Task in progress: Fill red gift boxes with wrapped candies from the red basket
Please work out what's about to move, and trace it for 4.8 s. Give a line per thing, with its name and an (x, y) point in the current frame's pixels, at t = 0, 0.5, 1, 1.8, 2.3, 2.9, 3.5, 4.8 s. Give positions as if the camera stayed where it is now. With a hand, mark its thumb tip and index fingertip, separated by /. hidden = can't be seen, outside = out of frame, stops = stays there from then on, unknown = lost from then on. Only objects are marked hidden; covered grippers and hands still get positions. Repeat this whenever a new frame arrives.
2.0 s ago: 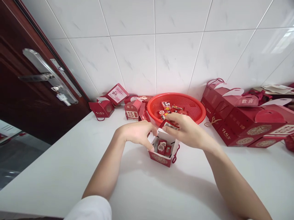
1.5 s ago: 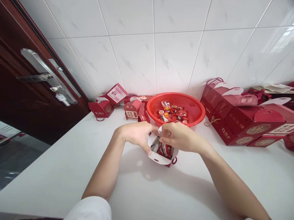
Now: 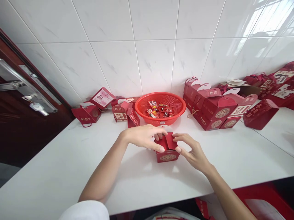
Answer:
small red gift box with cord handles: (167, 149) (166, 148) (166, 148) (166, 148) (165, 149) (166, 149) (166, 149) (171, 140)
left hand: (165, 152)/(168, 138) (161, 144)/(162, 128) (159, 147)/(161, 139) (158, 143)/(163, 141) (156, 144)/(164, 139) (161, 148)/(162, 140) (163, 149)/(163, 140) (145, 135)/(151, 131)
right hand: (174, 147)/(173, 141) (173, 146)/(173, 146) (172, 146)/(172, 142) (172, 146)/(169, 139) (171, 146)/(169, 139) (177, 137)/(176, 136) (166, 140)/(167, 143) (183, 119)/(187, 121)

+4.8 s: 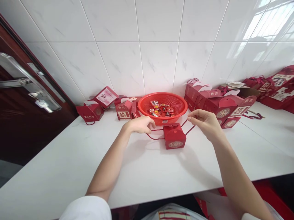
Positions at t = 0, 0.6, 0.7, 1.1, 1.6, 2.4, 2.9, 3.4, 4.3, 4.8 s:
small red gift box with cord handles: (174, 137) (176, 136) (177, 135) (180, 135) (182, 137) (254, 137) (244, 132) (235, 128) (232, 120) (232, 120)
red gift box with rounded flaps: (90, 112) (90, 112) (90, 112) (90, 112) (90, 112) (90, 112) (90, 112) (90, 112) (90, 112) (95, 97)
left hand: (149, 133)/(154, 129) (174, 120)/(176, 113) (176, 123)/(179, 113) (182, 140)/(175, 114) (181, 137)/(183, 123) (162, 109)/(162, 101) (134, 96)/(133, 89) (132, 96)/(131, 90) (86, 94)/(78, 94) unknown
right hand: (186, 117)/(189, 119) (171, 125)/(177, 127) (173, 123)/(177, 125) (177, 121)/(178, 124) (178, 122)/(181, 123) (260, 114)/(270, 115) unknown

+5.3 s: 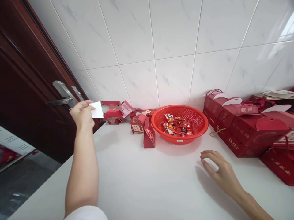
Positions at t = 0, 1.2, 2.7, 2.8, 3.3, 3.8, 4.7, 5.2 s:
red gift box with rounded flaps: (109, 112) (192, 171) (193, 165) (194, 165) (193, 164) (192, 167) (183, 167) (180, 166)
left hand: (99, 105)/(95, 105) (187, 159)/(191, 164) (187, 159)/(194, 154) (187, 159)/(194, 155) (190, 160)/(195, 155) (192, 162)/(186, 173) (183, 173)/(185, 163) (168, 179)/(179, 153)
right hand: (202, 159)/(200, 160) (199, 167)/(199, 165) (198, 159)/(197, 161) (197, 159)/(198, 162) (199, 158)/(198, 157) (208, 153)/(202, 150) (194, 161)/(188, 144) (194, 174)/(186, 149)

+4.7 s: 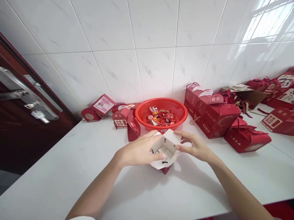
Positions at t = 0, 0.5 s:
left hand: (164, 157)/(166, 149) (151, 166)/(162, 142)
right hand: (174, 146)/(170, 133) (174, 157)/(168, 137)

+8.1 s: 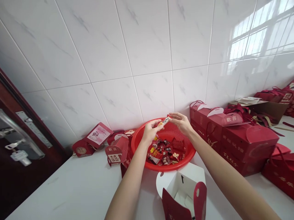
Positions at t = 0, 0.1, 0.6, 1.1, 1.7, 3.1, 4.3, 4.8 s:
white and orange wrapped candy: (165, 122) (165, 121) (168, 124) (168, 124) (170, 124) (170, 125) (172, 128) (171, 131)
left hand: (165, 125)/(163, 121) (166, 125)/(162, 120) (175, 133)/(171, 130) (175, 132)/(172, 133) (177, 132)/(174, 137) (175, 131)/(171, 133) (179, 136)/(170, 138) (177, 139)/(168, 141)
right hand: (168, 119)/(168, 116) (170, 118)/(169, 115) (171, 118)/(169, 115) (171, 118)/(170, 116) (171, 119)/(170, 117) (172, 119)/(173, 119) (170, 119)/(171, 122) (170, 122)/(170, 124)

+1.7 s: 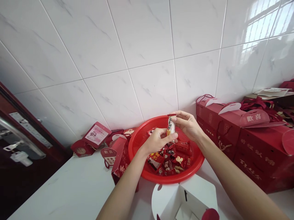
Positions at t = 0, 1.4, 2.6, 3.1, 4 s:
white and orange wrapped candy: (171, 125) (171, 125) (174, 129) (173, 132) (180, 136)
left hand: (180, 135)/(176, 140) (177, 134)/(173, 135) (182, 140)/(171, 141) (180, 143)/(169, 144) (188, 152)/(179, 148)
right hand: (171, 119)/(171, 117) (173, 119)/(175, 118) (172, 119)/(172, 122) (171, 122)/(171, 124) (178, 127)/(178, 131)

